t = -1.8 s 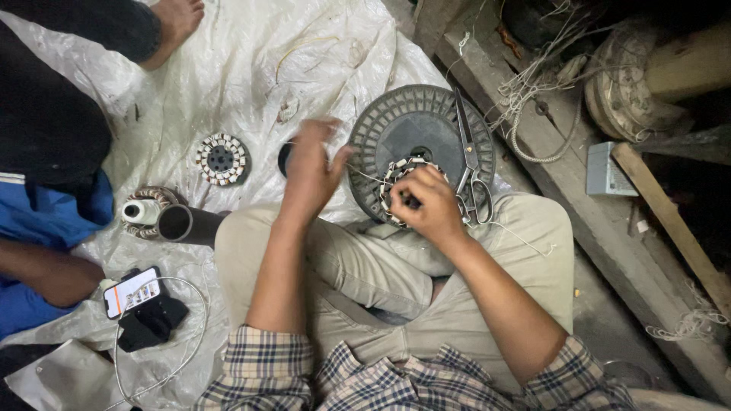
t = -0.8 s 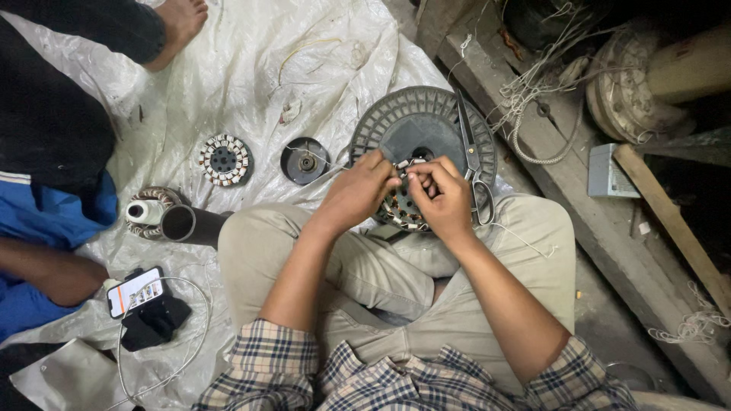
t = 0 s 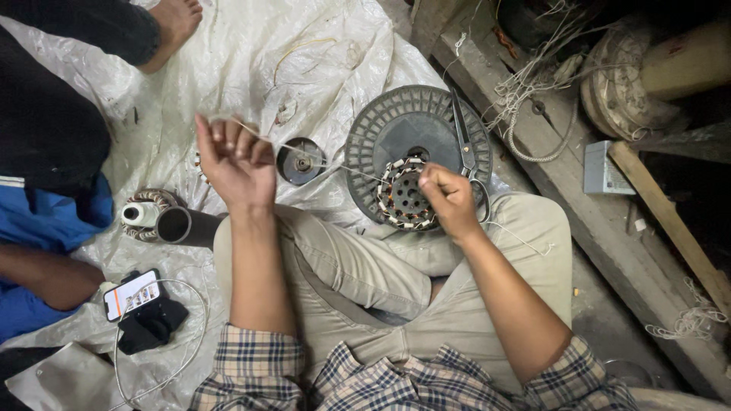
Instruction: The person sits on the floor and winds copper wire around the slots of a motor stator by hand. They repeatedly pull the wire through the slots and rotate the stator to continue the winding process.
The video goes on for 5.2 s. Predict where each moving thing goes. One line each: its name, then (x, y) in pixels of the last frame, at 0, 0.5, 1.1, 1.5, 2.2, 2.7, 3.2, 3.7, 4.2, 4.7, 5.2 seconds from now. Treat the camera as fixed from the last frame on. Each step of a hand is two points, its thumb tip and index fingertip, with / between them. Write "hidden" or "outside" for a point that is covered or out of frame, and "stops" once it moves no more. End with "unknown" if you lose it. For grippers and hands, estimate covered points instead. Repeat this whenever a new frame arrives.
white lacing string: (314, 156) (360, 171) (301, 169) (300, 168) (292, 166) (384, 174) (384, 171) (428, 159) (408, 145) (357, 170) (372, 172)
left hand: (208, 123)/(227, 146) (337, 146)/(327, 126) (375, 184)/(378, 175) (377, 183)/(377, 174) (378, 185)/(372, 169) (375, 185)/(372, 170) (372, 181)/(372, 164) (391, 198)/(381, 185) (198, 111)/(207, 89) (320, 149)/(309, 137) (369, 173)/(367, 161)
right hand: (419, 180)/(434, 195) (400, 185)/(394, 164) (399, 186)/(393, 171) (396, 186)/(397, 178) (404, 183)/(386, 178) (404, 187)/(404, 171) (403, 192)/(400, 181) (459, 132)/(472, 161) (422, 161)/(441, 96) (376, 217)/(438, 160) (392, 230)/(412, 152)

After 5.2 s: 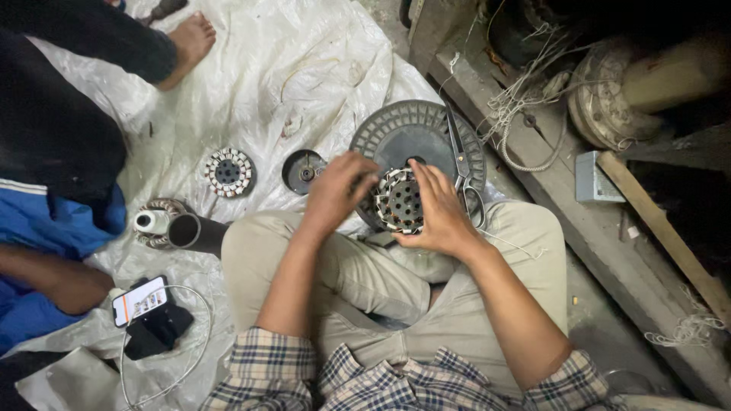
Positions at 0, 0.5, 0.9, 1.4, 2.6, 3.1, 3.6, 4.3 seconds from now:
white lacing string: (377, 178) (397, 175) (402, 176) (401, 172) (400, 179) (403, 186) (390, 184) (403, 194)
left hand: (373, 180)/(372, 168) (390, 199)/(393, 188) (394, 200)/(391, 190) (390, 196)/(389, 183) (402, 196)/(389, 192) (394, 214)/(403, 207) (388, 198)/(386, 197) (398, 208)/(398, 189)
right hand: (397, 236)/(415, 159) (396, 222)/(417, 162) (412, 199)/(421, 168) (415, 199)/(420, 172) (408, 201)/(408, 180) (409, 205)/(409, 188) (397, 214)/(406, 193) (409, 198)/(414, 189)

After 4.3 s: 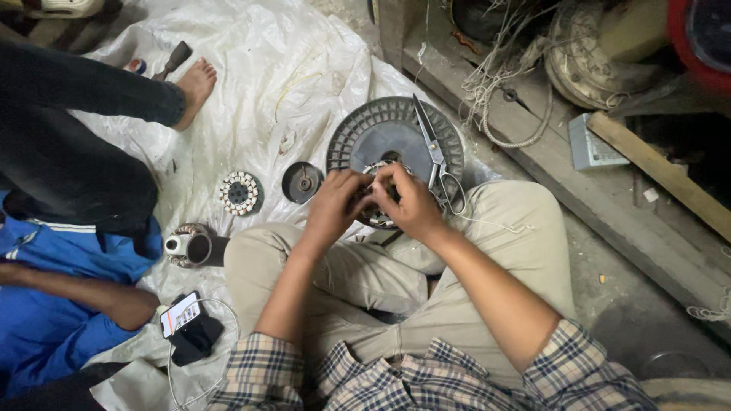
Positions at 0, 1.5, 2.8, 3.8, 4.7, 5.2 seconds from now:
white lacing string: (370, 185) (339, 194) (297, 197) (285, 191) (300, 198) (294, 197)
left hand: (369, 199)/(364, 181) (322, 183)/(317, 176) (367, 201)/(359, 195) (173, 183)/(177, 176) (365, 202)/(361, 196) (371, 206)/(363, 194)
right hand: (375, 187)/(380, 178) (367, 201)/(371, 199) (377, 186)/(378, 180) (374, 189)/(374, 184) (378, 185)/(381, 183) (379, 182)/(377, 176)

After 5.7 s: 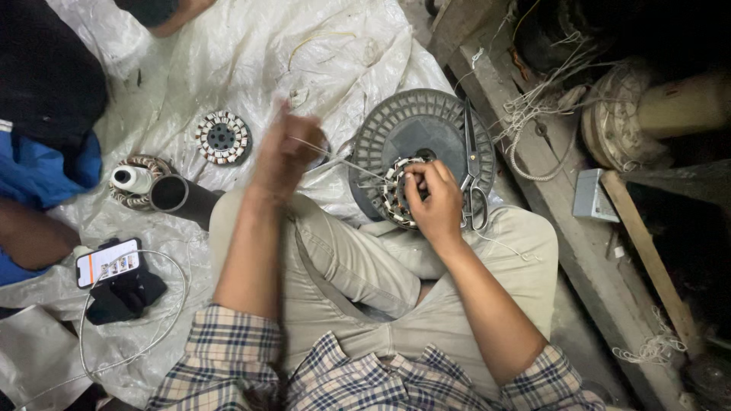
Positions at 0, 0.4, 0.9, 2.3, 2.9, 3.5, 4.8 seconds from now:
white lacing string: (343, 162) (365, 174) (393, 176) (325, 169) (324, 168) (327, 167) (361, 180)
left hand: (282, 104)/(298, 144) (208, 119)/(213, 112) (389, 185)/(389, 172) (401, 178)/(400, 170) (407, 184)/(397, 176) (402, 191)/(393, 187) (297, 131)/(277, 127)

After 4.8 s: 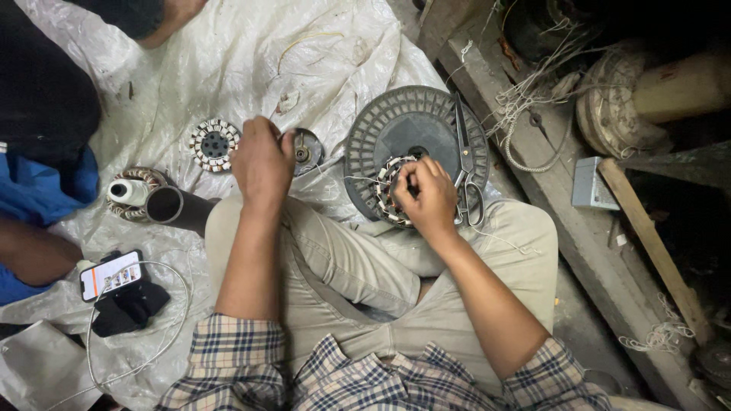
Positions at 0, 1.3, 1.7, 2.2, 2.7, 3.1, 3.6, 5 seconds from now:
white lacing string: (358, 178) (315, 171) (372, 175) (333, 167) (374, 179) (324, 165) (333, 162) (395, 171)
left hand: (291, 132)/(270, 129) (396, 198)/(387, 179) (345, 149)/(343, 169) (208, 108)/(182, 107) (366, 173)/(367, 165) (388, 185)/(386, 179) stops

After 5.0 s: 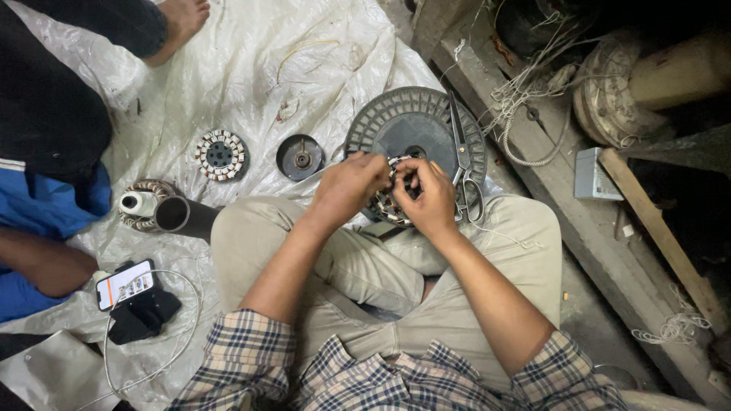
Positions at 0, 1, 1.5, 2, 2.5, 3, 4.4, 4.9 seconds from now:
white lacing string: (391, 171) (388, 174) (381, 165) (381, 158) (332, 153) (363, 177) (307, 167) (314, 170)
left hand: (387, 183)/(381, 174) (392, 192)/(386, 177) (381, 160)/(378, 156) (344, 126)/(351, 136) (238, 104)/(254, 98) (322, 152)/(315, 150) (390, 189)/(388, 175) (393, 178)/(387, 169)
right hand: (398, 181)/(402, 167) (397, 176)/(403, 174) (386, 189)/(393, 181) (438, 175)/(425, 197) (541, 153)/(525, 120) (392, 188)/(394, 177) (398, 185)/(403, 178) (399, 184)/(404, 178)

